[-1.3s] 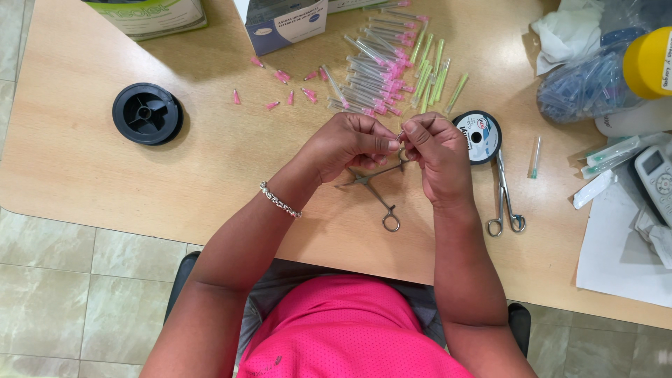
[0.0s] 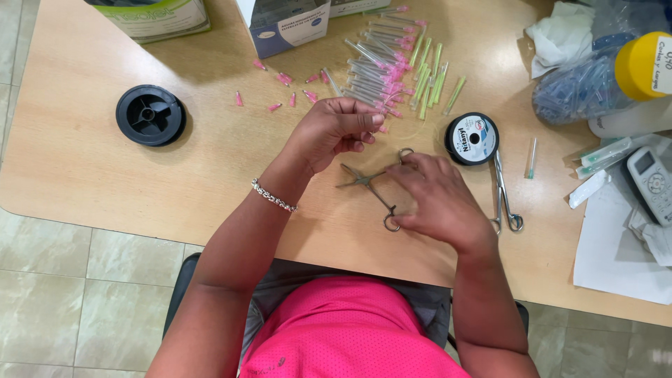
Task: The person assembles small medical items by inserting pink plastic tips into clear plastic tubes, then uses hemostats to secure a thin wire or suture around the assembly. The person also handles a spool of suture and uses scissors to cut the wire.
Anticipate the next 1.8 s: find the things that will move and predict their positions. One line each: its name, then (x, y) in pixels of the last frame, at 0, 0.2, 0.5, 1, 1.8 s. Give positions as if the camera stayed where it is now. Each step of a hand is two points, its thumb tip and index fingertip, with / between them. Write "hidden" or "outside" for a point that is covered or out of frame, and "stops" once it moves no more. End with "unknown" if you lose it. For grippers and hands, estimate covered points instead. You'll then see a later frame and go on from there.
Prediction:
metal hemostat forceps: (372, 186) (367, 196) (375, 200) (398, 190) (393, 126)
pink-hub needle with suture thread: (381, 126) (380, 124) (378, 125) (368, 111) (386, 115)
left hand: (383, 120)/(379, 115) (383, 118)/(379, 114) (380, 116)/(376, 112) (372, 103)/(369, 98) (384, 118)/(383, 106)
right hand: (392, 219)/(390, 170) (396, 221)/(391, 181) (405, 223)/(399, 193) (397, 214)/(406, 193) (421, 167)/(367, 165)

